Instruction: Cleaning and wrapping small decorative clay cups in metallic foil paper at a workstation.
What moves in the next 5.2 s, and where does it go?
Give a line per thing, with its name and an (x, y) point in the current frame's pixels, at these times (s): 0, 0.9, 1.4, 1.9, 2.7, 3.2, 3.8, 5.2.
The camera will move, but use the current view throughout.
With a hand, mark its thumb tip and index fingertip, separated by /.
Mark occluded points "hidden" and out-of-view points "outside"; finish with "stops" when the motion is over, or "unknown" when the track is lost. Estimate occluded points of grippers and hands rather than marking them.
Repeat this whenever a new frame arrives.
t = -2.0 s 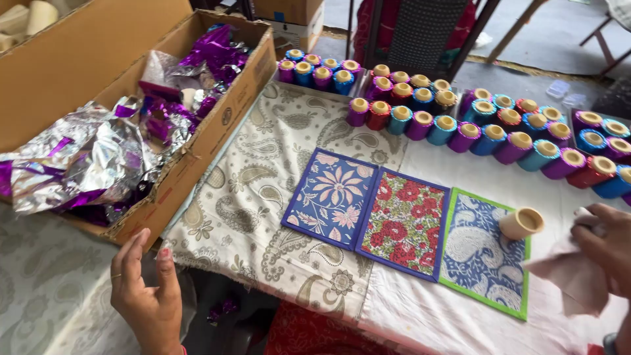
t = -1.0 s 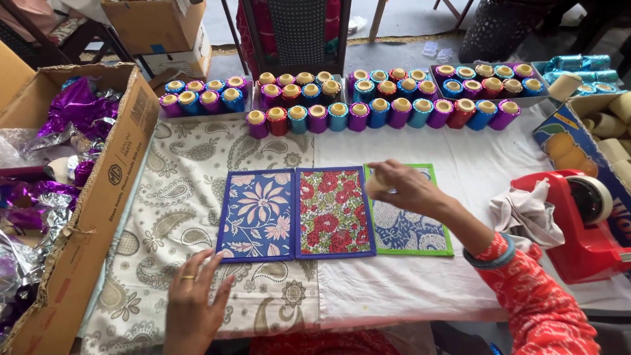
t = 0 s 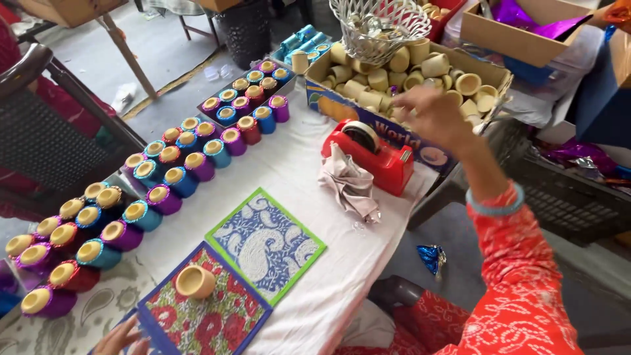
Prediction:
beige clay cup: (195, 282) (188, 270) (188, 266) (182, 285) (187, 277) stops
small round clay lid: hidden hidden hidden hidden (184, 261) (173, 246) (187, 252) hidden
pale pink wiping cloth: (348, 183) (348, 183) (348, 183) (348, 183) (348, 183) (293, 179) (223, 204) (223, 244)
small purple foil scrap: hidden hidden hidden hidden hidden hidden (258, 236) (273, 242)
right hand: (394, 117)/(390, 106) (449, 69)/(450, 65) (379, 64)/(373, 57) unknown

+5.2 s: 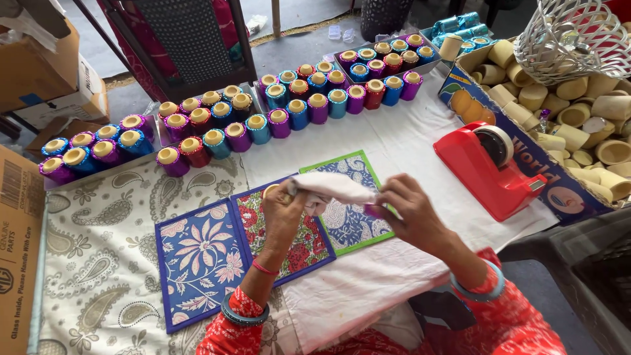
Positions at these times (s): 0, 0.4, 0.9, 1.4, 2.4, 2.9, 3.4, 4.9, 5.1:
small round clay lid: hidden (278, 190) (281, 198) (292, 193) (292, 195) (294, 187) (296, 186) hidden (309, 190)
pale pink wiping cloth: (328, 189) (345, 174) (361, 188) (295, 180) (291, 204) (298, 198) (301, 205) (299, 187) (306, 181)
small purple foil scrap: (374, 210) (516, 262) hidden hidden hidden hidden hidden hidden hidden
left hand: (305, 187)/(307, 187) (297, 188)/(298, 197) (308, 197)/(304, 206) (266, 178)/(293, 172) (287, 191)/(284, 173) (291, 190)/(295, 170) (298, 191)/(296, 169) (311, 200)/(311, 193) (309, 199)/(308, 188)
right hand: (376, 212)/(381, 205) (544, 254)/(546, 252) (517, 226)/(524, 214) (311, 186)/(303, 163) (301, 211)/(296, 192) (310, 198)/(304, 178) (308, 206)/(302, 190) (310, 199)/(308, 173) (315, 192)/(312, 168)

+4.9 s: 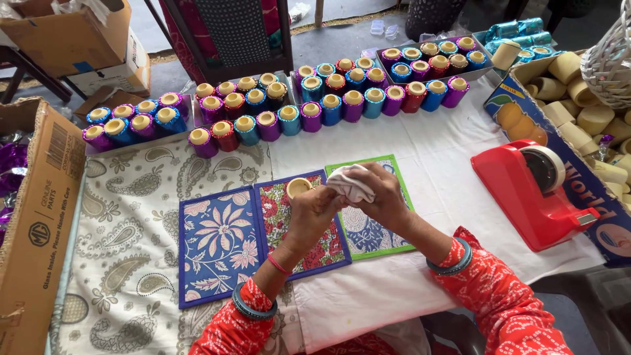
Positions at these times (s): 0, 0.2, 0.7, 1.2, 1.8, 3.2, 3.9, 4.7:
beige clay cup: (299, 189) (299, 189) (299, 189) (299, 189) (299, 189) (299, 189) (299, 189) (285, 206)
small round clay lid: hidden (343, 187) (337, 185) (331, 182) (326, 186) hidden (326, 187) (277, 203)
pale pink wiping cloth: (350, 183) (355, 178) (354, 183) (361, 175) (363, 202) (355, 182) (375, 162) (426, 159)
left hand: (345, 198)/(345, 190) (343, 196)/(342, 185) (342, 199)/(343, 191) (333, 193)/(333, 173) (337, 199)/(326, 179) (347, 203)/(341, 174) (328, 196)/(323, 177) (277, 208)/(272, 197)
right hand: (343, 196)/(345, 171) (349, 190)/(348, 166) (346, 195)/(348, 168) (353, 186)/(358, 158) (360, 199)/(347, 185) (348, 185)/(352, 166) (374, 170)/(377, 144) (305, 219)/(297, 176)

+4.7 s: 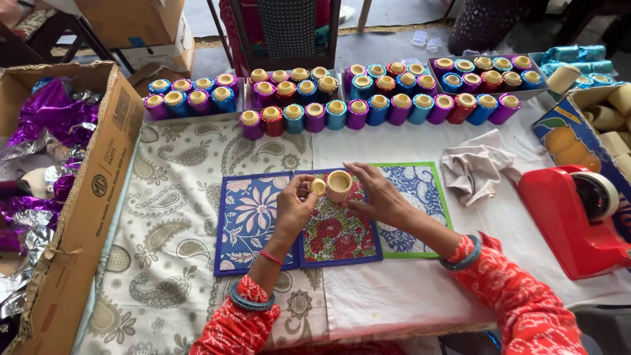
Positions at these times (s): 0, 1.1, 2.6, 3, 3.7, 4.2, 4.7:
beige clay cup: (339, 185) (364, 178) stops
purple and silver foil sheet: hidden hidden outside outside outside (24, 304) (8, 271)
left hand: (317, 191)/(314, 180) (334, 184)/(331, 166) (364, 214)/(341, 171) (311, 210)/(292, 176) outside (23, 343)/(23, 334) outside
right hand: (346, 204)/(344, 162) (365, 194)/(360, 161) (383, 179)/(371, 157) (371, 191)/(360, 171) (375, 185)/(369, 165) (378, 187)/(372, 171) (381, 185)/(374, 169)

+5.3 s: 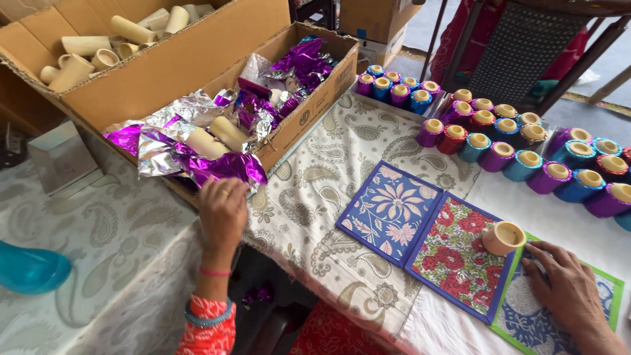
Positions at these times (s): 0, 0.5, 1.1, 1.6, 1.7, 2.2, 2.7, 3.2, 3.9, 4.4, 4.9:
purple and silver foil sheet: (223, 169) (229, 176) (228, 175) (274, 179) (290, 187) (415, 251) (464, 284) (472, 337) (452, 349) (446, 333) (486, 280)
left hand: (244, 189)/(245, 183) (243, 204)/(245, 197) (240, 196)/(224, 172) unknown
right hand: (527, 265)/(529, 245) (506, 248)/(514, 225) (261, 195)/(253, 182) (324, 188)/(328, 179) (350, 193)/(352, 187) (486, 256)/(476, 250) (535, 278)/(525, 272) (531, 281)/(536, 281) (499, 290)/(506, 286) (504, 285)/(509, 279) (508, 286)/(524, 262)

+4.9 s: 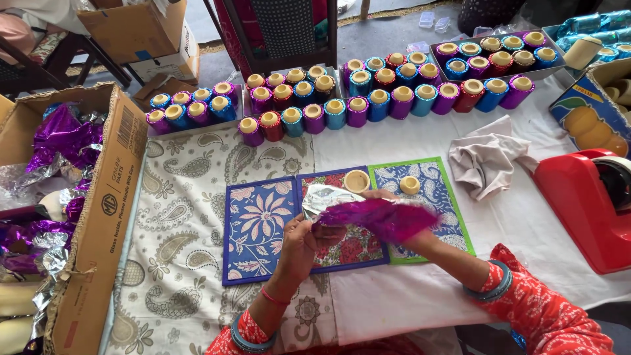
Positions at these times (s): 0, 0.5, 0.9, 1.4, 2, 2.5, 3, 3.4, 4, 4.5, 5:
purple and silver foil sheet: (367, 214) (369, 229) (356, 226) (341, 229) (346, 234) (344, 243) (342, 243) (342, 243) (353, 243) stops
left hand: (311, 220)/(326, 209) (323, 224)/(326, 217) (310, 221)/(311, 218) (310, 213)/(311, 206) (302, 211)/(295, 197) outside outside outside (324, 207)/(327, 200) (323, 205)/(325, 173) (318, 202)/(325, 188)
right hand: (367, 225)/(365, 197) (386, 191)/(388, 173) (381, 204)/(371, 196) (364, 229)/(356, 198) (367, 221)/(359, 189) (366, 226)/(355, 197) (363, 227)/(352, 201) (362, 228)/(350, 202) (364, 225)/(354, 197) (361, 228)/(343, 205) (373, 191)/(373, 160)

